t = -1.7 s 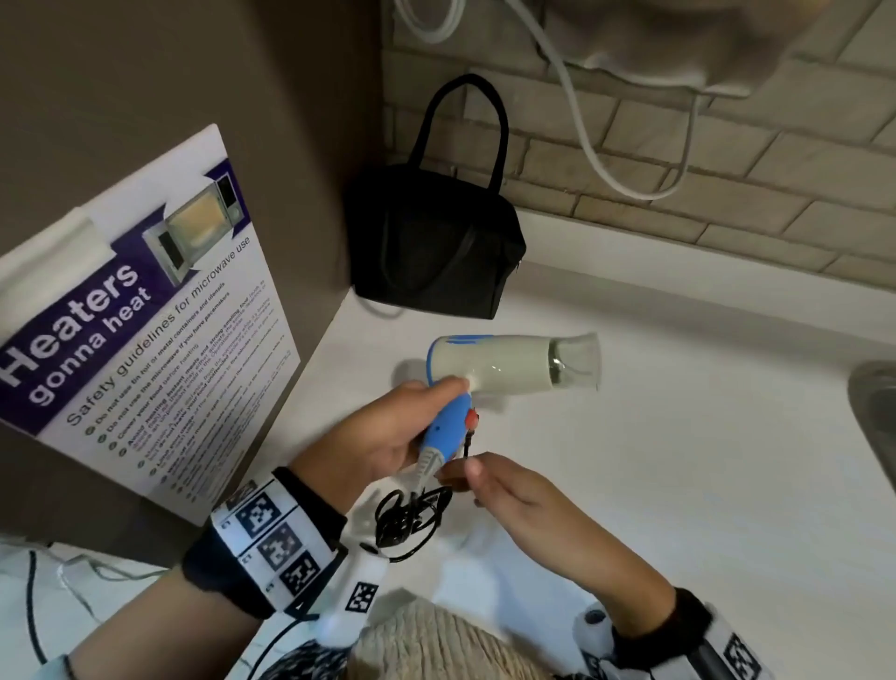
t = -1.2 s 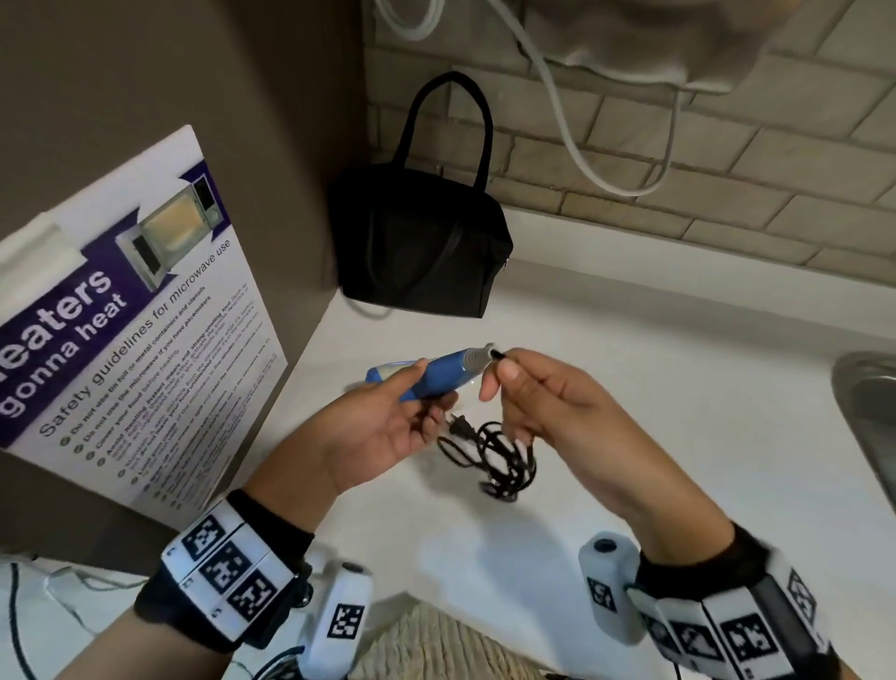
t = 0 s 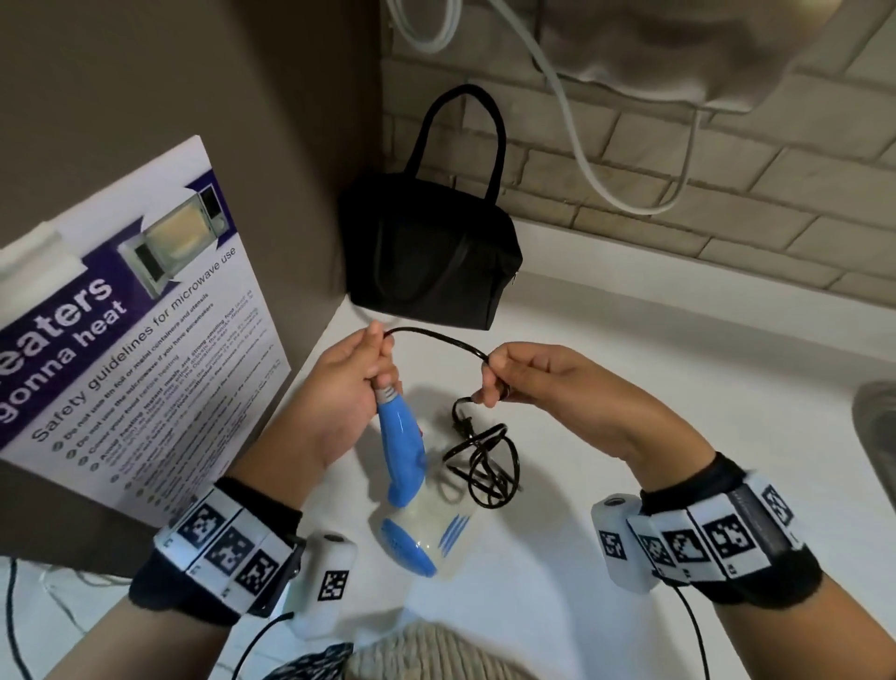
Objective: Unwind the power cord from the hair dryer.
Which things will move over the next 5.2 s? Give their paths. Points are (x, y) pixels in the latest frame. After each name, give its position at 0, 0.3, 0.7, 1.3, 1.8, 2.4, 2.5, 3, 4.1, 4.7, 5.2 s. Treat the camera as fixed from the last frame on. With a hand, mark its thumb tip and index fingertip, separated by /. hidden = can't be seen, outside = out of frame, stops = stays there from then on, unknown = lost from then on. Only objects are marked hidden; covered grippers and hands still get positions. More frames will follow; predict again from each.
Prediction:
white and blue hair dryer: (428, 522) (441, 542) (447, 544) (444, 535) (448, 556) stops
black power cord: (484, 451) (495, 453) (539, 457) (545, 441) (544, 439) (446, 374) (433, 366) (470, 318) (449, 303) (428, 326) (460, 400)
left hand: (377, 323)/(387, 352) (350, 363)/(361, 390) (319, 397)/(327, 421) (304, 442)/(310, 455) (450, 399)/(435, 402) (419, 287)/(438, 318) (389, 271)/(412, 300) (328, 275)/(359, 286) (289, 277)/(316, 291) (251, 262)/(276, 277) (402, 307)/(421, 346)
right hand: (494, 355)/(483, 389) (493, 373)/(484, 393) (501, 379)/(500, 397) (523, 378)/(526, 395) (485, 346)/(493, 380) (455, 407)/(444, 353) (455, 385)/(452, 341) (525, 332)/(521, 350) (545, 347)/(526, 349) (577, 372)/(561, 370) (404, 308)/(369, 283)

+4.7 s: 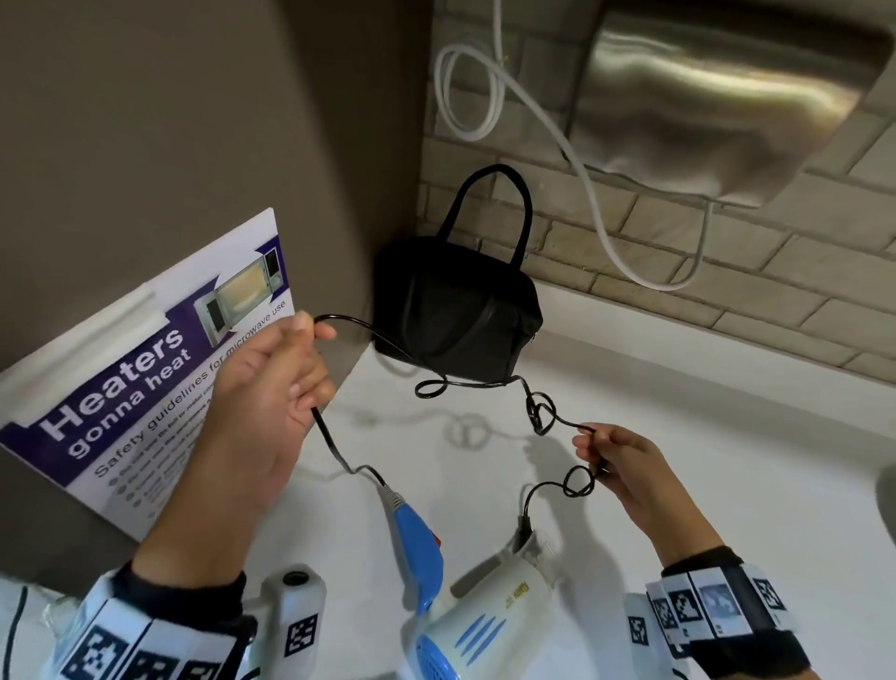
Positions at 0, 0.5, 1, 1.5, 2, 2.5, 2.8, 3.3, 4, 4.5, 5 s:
black power cord: (455, 383) (489, 462) (434, 381) (434, 371) (421, 368) (459, 401) (478, 409) (570, 505) (479, 374) (417, 350) (470, 310)
left hand: (306, 320)/(328, 335) (441, 371)/(457, 408) (363, 356)/(394, 396) (327, 311)/(361, 359) (278, 281)/(313, 327) (316, 407)/(335, 439) (335, 433)/(350, 440) (508, 410)/(540, 383) (394, 361)/(426, 385) (289, 335)/(319, 326) (357, 390)/(385, 410)
right hand: (595, 435)/(579, 432) (443, 372)/(412, 346) (484, 415)/(468, 428) (515, 435)/(500, 440) (515, 448)/(512, 459) (567, 388)/(548, 405) (561, 389)/(550, 417) (510, 406)/(511, 444) (540, 420)/(536, 434) (535, 429)/(533, 442) (566, 382)/(554, 408)

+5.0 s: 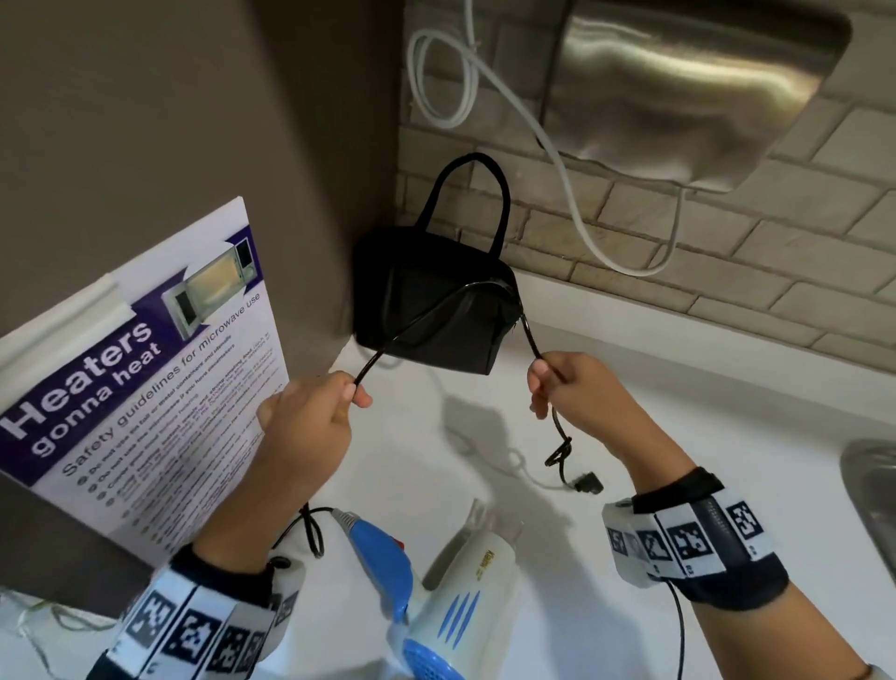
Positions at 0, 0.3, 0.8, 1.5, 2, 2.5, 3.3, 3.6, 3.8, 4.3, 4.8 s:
black power cord: (448, 299) (459, 344) (470, 360) (462, 347) (468, 376) (476, 395) (439, 366) (445, 373) (455, 384) (469, 387) (505, 386)
left hand: (336, 382)/(365, 401) (393, 371)/(375, 321) (424, 346)/(434, 383) (437, 404)/(380, 329) (445, 354)/(391, 320) (437, 376)/(449, 399) (414, 363)/(422, 352) (432, 374)/(440, 347) (449, 387)/(457, 354) (462, 396)/(482, 359) (480, 406)/(511, 374)
right hand: (544, 368)/(533, 393) (526, 353)/(512, 388) (510, 389)/(502, 425) (509, 395)/(502, 426) (520, 411)/(505, 437) (486, 450)/(473, 469) (538, 434)/(518, 412) (528, 416)/(523, 409) (513, 410)/(517, 398) (496, 406)/(496, 400) (495, 410)/(515, 351)

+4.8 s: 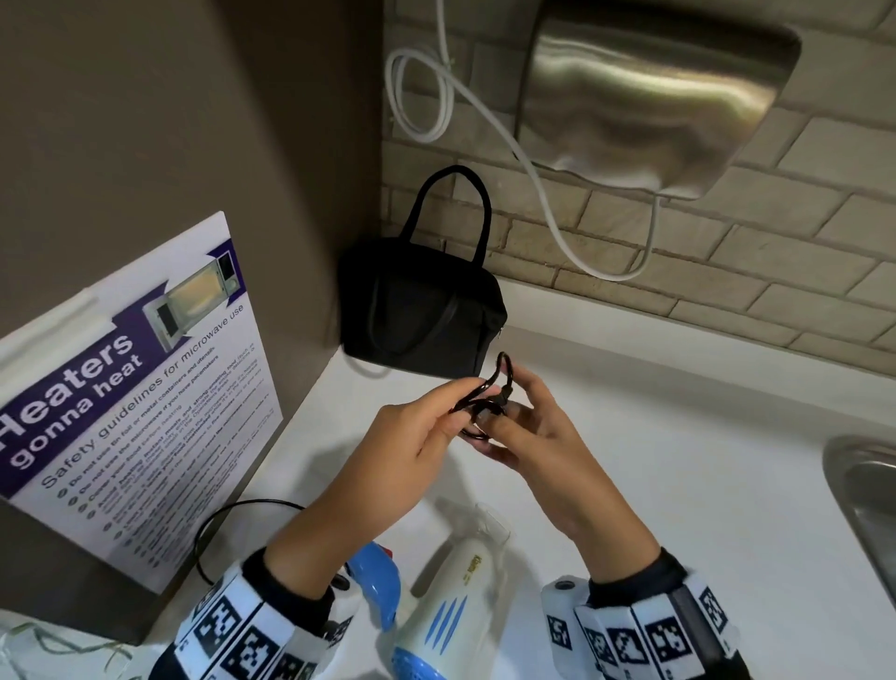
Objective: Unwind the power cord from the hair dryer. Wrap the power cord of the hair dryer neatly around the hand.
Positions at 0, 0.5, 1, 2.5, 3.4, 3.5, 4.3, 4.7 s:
white and blue hair dryer: (448, 610) (448, 610) (448, 610) (448, 610) (448, 610) (448, 610) (455, 601) (457, 579)
black power cord: (486, 390) (449, 408) (459, 419) (503, 436) (383, 468) (372, 472) (352, 443) (397, 438)
left hand: (462, 410)/(491, 378) (396, 370)/(417, 383) (461, 372)/(474, 411) (431, 445)/(433, 436) (310, 479)/(316, 501) (309, 471)/(316, 491) (348, 470)/(349, 505) (468, 497)/(460, 478)
right hand: (478, 414)/(497, 356) (543, 390)/(522, 384) (482, 377)/(465, 409) (602, 462)/(595, 466) (467, 482)/(453, 474) (399, 518)/(383, 504) (385, 511)/(392, 448) (454, 422)/(443, 370)

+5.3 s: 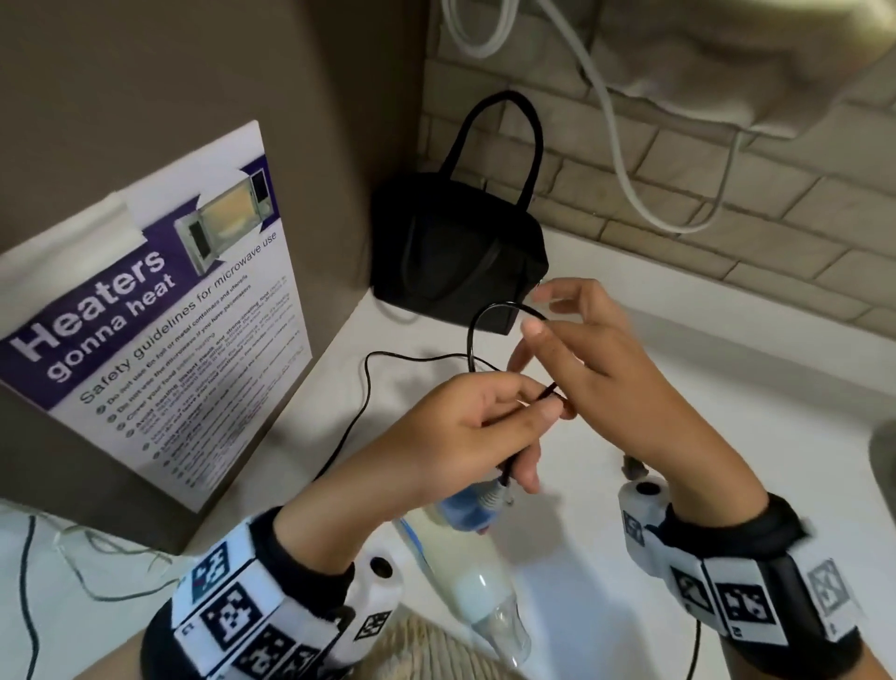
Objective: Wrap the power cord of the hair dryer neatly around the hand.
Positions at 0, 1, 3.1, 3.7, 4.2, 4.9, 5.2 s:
white and blue hair dryer: (462, 554) (431, 511) (447, 461) (438, 458) (440, 448) (441, 446) (450, 451)
black power cord: (483, 315) (523, 359) (513, 329) (474, 331) (453, 325) (443, 311) (467, 312)
left hand: (556, 404)/(571, 420) (445, 298)/(491, 261) (505, 255)/(538, 277) (496, 291)/(544, 282) (455, 256)/(476, 222) (435, 248)/(469, 243) (469, 255)/(510, 277)
right hand: (530, 330)/(512, 375) (577, 392)/(570, 442) (508, 190)/(473, 205) (518, 288)/(509, 279) (522, 443)/(502, 423) (480, 383)/(484, 400) (496, 336)/(491, 338)

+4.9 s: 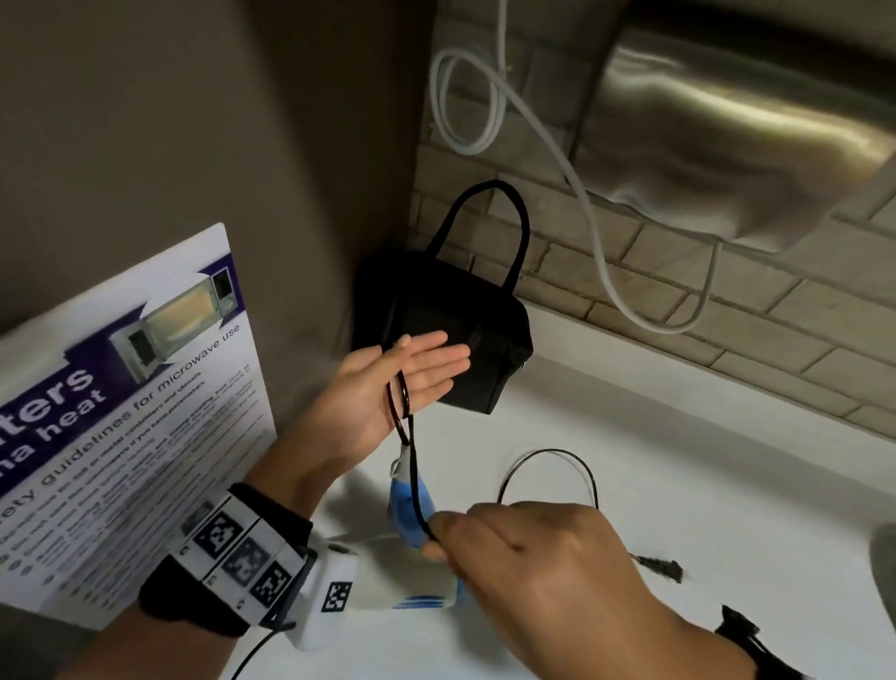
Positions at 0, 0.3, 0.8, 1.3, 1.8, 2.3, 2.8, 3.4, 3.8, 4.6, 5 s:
white and blue hair dryer: (400, 568) (410, 576) (407, 583) (408, 575) (404, 569) (407, 580) (403, 579) (405, 572) (405, 577) (406, 582) (404, 591)
black power cord: (409, 421) (434, 427) (456, 427) (443, 417) (420, 397) (445, 422) (453, 446) (423, 411) (424, 413) (445, 424) (453, 458)
left hand: (408, 343)/(445, 336) (443, 356)/(486, 377) (453, 368)/(525, 416) (451, 360)/(499, 361) (425, 352)/(455, 327) (458, 394)/(499, 385) (473, 407)/(526, 425) (433, 385)/(453, 353) (441, 382)/(462, 349) (467, 427)/(490, 388) (481, 465)/(525, 441)
right hand: (438, 528)/(444, 539) (458, 479)/(453, 474) (480, 318)/(488, 341) (461, 469)/(442, 461) (546, 572)/(502, 520) (519, 381)/(499, 383) (470, 364)/(476, 389) (454, 467)/(446, 473) (460, 454)/(448, 424) (539, 395)/(516, 409) (468, 367)/(466, 392)

